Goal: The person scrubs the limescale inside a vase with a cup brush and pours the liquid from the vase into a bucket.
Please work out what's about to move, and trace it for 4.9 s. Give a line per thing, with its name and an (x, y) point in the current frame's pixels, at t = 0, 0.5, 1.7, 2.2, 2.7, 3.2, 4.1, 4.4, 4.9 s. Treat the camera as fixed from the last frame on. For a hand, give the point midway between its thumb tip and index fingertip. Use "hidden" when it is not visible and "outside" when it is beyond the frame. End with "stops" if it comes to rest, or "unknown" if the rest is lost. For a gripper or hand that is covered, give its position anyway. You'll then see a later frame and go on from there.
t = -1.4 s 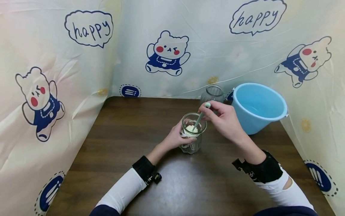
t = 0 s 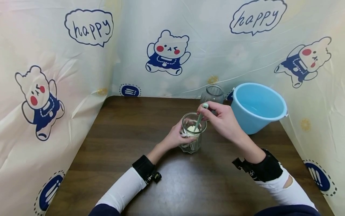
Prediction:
right hand: (194, 112) (191, 119) (191, 116) (194, 114) (193, 114) (191, 112) (191, 113) (197, 108) (193, 112)

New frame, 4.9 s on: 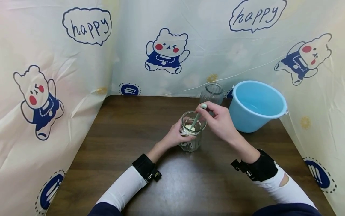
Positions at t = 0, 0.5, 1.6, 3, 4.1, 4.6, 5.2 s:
green-handled sponge cup brush: (195, 121) (194, 125) (196, 122) (198, 122) (203, 111) (203, 114) (199, 115)
right hand: (192, 111) (190, 115) (191, 111) (193, 113) (202, 98) (203, 103) (197, 106)

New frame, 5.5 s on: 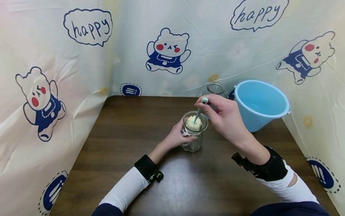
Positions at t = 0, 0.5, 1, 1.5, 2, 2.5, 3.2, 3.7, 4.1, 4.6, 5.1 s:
green-handled sponge cup brush: (197, 115) (201, 112) (200, 112) (201, 115) (200, 117) (197, 116) (195, 123) (200, 114) (198, 119) (195, 122) (200, 115)
right hand: (193, 106) (198, 101) (198, 100) (200, 103) (197, 107) (190, 105) (188, 113) (195, 102) (194, 106) (193, 110) (197, 103)

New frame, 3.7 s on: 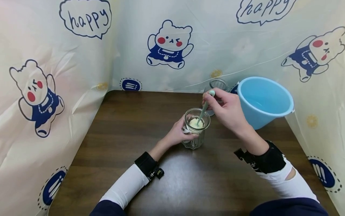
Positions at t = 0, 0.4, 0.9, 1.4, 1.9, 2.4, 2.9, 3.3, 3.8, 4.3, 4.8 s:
green-handled sponge cup brush: (203, 112) (200, 118) (197, 121) (203, 114) (197, 117) (198, 116) (201, 116) (203, 116) (202, 119) (201, 122) (199, 127)
right hand: (198, 100) (197, 105) (195, 108) (200, 101) (192, 108) (193, 106) (195, 106) (194, 107) (191, 110) (190, 111) (189, 116)

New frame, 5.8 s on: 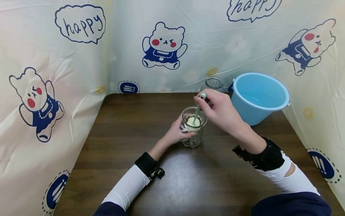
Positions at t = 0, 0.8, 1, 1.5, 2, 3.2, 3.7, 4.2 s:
green-handled sponge cup brush: (197, 113) (201, 106) (202, 105) (203, 106) (205, 105) (198, 108) (200, 105) (203, 103)
right hand: (190, 102) (197, 91) (199, 89) (202, 88) (208, 89) (191, 97) (195, 93) (199, 89)

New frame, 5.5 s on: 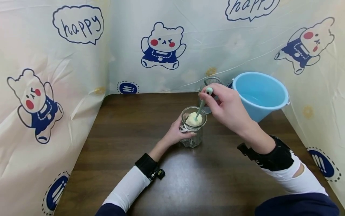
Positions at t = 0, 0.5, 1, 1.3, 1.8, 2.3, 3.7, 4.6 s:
green-handled sponge cup brush: (200, 109) (197, 111) (193, 119) (195, 115) (193, 122) (193, 120) (201, 115) (205, 112)
right hand: (196, 97) (192, 100) (187, 108) (189, 105) (185, 111) (186, 108) (203, 102) (208, 98)

